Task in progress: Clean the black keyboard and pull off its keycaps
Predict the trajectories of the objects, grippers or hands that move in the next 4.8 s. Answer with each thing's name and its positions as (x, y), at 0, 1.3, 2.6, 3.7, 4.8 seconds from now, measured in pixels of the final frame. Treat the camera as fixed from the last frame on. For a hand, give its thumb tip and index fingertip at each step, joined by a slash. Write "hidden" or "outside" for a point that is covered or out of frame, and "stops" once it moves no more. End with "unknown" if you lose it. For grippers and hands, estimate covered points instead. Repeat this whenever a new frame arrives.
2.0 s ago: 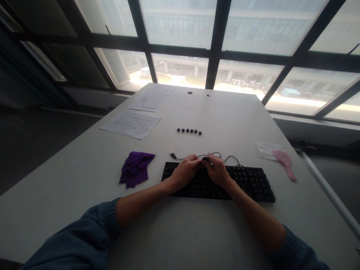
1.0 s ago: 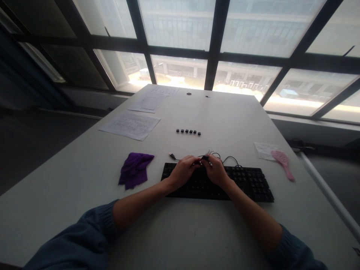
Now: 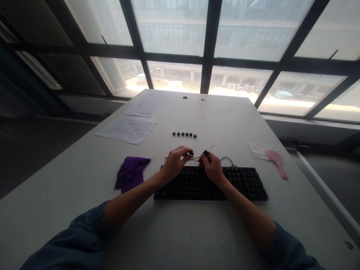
wire keycap puller with black handle: (206, 154) (205, 154) (216, 148) (201, 160) (205, 158)
black keycap: (191, 153) (199, 135) stops
left hand: (193, 155)/(194, 152) (199, 137)/(202, 131) (198, 157)/(202, 155) (198, 170)/(200, 168) (200, 167)/(202, 166)
right hand: (202, 154)/(200, 160) (201, 156)/(199, 161) (213, 148)/(212, 150) (198, 162)/(200, 166) (202, 160)/(201, 162)

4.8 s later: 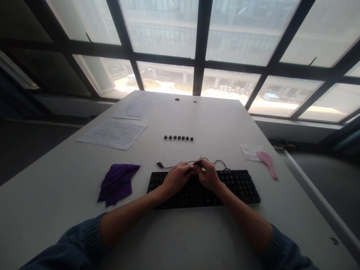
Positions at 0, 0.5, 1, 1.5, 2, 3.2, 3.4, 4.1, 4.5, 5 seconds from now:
wire keycap puller with black handle: (198, 164) (200, 159) (201, 157) (201, 158) (203, 156) (206, 154) (205, 154) (203, 159) (201, 161) (200, 160)
black keycap: hidden hidden hidden (193, 166) (194, 164) (197, 137) (197, 138) stops
left hand: (193, 172)/(195, 171) (191, 171)/(194, 167) (192, 171)/(197, 171) (191, 167)/(194, 165) (190, 167)/(195, 166) (198, 139)/(199, 137) (197, 141)/(198, 138) (191, 161)/(197, 159) (195, 172)/(198, 170) (194, 171)/(199, 171)
right hand: (195, 166)/(194, 167) (197, 161)/(197, 164) (197, 161)/(198, 163) (197, 161)/(197, 161) (199, 159)/(200, 161) (202, 155)/(202, 158) (202, 155)/(202, 159) (200, 161)/(199, 163) (200, 164)/(199, 167) (198, 164)/(199, 168)

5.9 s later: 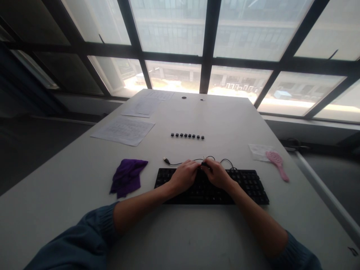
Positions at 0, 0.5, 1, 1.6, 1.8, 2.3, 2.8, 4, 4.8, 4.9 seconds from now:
wire keycap puller with black handle: (204, 164) (206, 164) (206, 164) (208, 164) (208, 162) (209, 160) (208, 162) (216, 155) stops
black keycap: hidden hidden hidden hidden hidden hidden (201, 164) (204, 166) (209, 135) (208, 135)
left hand: (198, 168)/(201, 171) (202, 174)/(204, 170) (202, 171)/(203, 171) (202, 169)/(203, 171) (202, 169)/(205, 169) (201, 169)/(203, 167) (201, 167)/(202, 167) (203, 171)/(205, 168) (209, 136)/(210, 136) (209, 137)/(210, 135)
right hand: (202, 167)/(204, 169) (204, 166)/(204, 169) (203, 166)/(204, 169) (205, 166)/(204, 168) (206, 164)/(206, 167) (206, 164)/(205, 165) (206, 164)/(203, 165) (212, 156)/(212, 159) stops

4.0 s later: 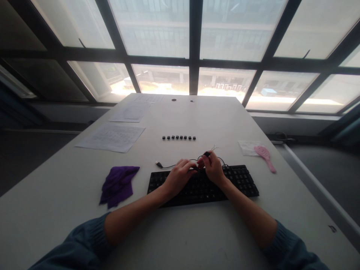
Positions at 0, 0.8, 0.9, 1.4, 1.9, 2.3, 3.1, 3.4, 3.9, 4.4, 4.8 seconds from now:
wire keycap puller with black handle: (207, 154) (208, 153) (207, 153) (207, 153) (216, 150) (208, 156) (203, 162) (204, 165) (206, 164) (211, 160) (211, 160)
black keycap: (197, 167) (201, 135) (200, 135) (199, 136) stops
left hand: (195, 171)/(197, 168) (201, 137)/(202, 136) (200, 137)/(202, 136) (199, 139)/(201, 136) (197, 140)/(200, 136) (200, 162)/(203, 159) (202, 167)/(203, 170) (202, 170)/(202, 172) (202, 170)/(203, 172) (203, 170)/(206, 166) (202, 169)/(207, 166)
right hand: (203, 156)/(203, 159) (204, 155)/(203, 157) (203, 155)/(203, 157) (203, 156)/(203, 158) (211, 149)/(211, 153) (206, 159)/(205, 162) (202, 164)/(204, 168) (203, 166)/(203, 170) (204, 166)/(204, 170) (209, 163)/(207, 165) (209, 163)/(207, 164)

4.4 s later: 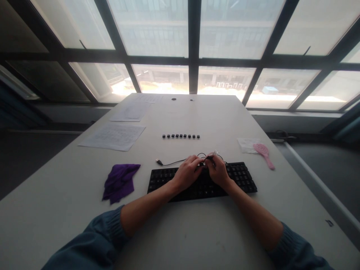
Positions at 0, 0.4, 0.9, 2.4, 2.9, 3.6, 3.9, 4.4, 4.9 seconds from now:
wire keycap puller with black handle: (210, 157) (210, 157) (212, 155) (213, 153) (220, 149) (208, 155) (207, 158) (207, 161) (210, 161)
black keycap: hidden (202, 164) (205, 161) (202, 136) stops
left hand: (202, 167)/(205, 163) (201, 166)/(205, 163) (202, 167)/(207, 164) (203, 137)/(204, 131) (201, 151)/(204, 149) (204, 170)/(205, 164) (203, 169)/(206, 165) (204, 167)/(206, 167) (205, 166)/(205, 169)
right hand: (207, 160)/(206, 162) (207, 160)/(206, 162) (209, 157)/(210, 160) (209, 156)/(209, 158) (217, 150)/(216, 154) (206, 158)/(208, 161) (206, 161)/(207, 165) stops

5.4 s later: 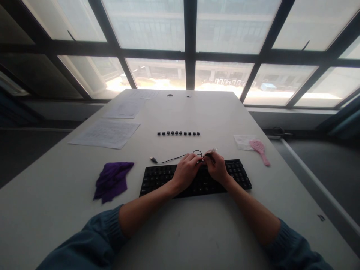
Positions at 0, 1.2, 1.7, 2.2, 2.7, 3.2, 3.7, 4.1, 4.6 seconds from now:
wire keycap puller with black handle: (209, 155) (211, 150) (211, 149) (211, 150) (217, 147) (208, 151) (207, 150) (205, 152) (207, 156)
black keycap: (201, 161) (197, 144) (203, 131) stops
left hand: (201, 163)/(203, 161) (199, 147)/(200, 145) (205, 131)/(205, 130) (202, 134)/(204, 130) (199, 141)/(201, 138) (202, 163)/(206, 159) (201, 160)/(206, 160) (201, 161)/(205, 162) (204, 163)/(205, 166)
right hand: (206, 157)/(204, 160) (208, 152)/(208, 156) (208, 152)/(208, 154) (208, 152)/(207, 154) (213, 148)/(212, 151) (206, 155)/(207, 158) (205, 153)/(206, 157) (204, 155)/(205, 159) (206, 159)/(205, 162)

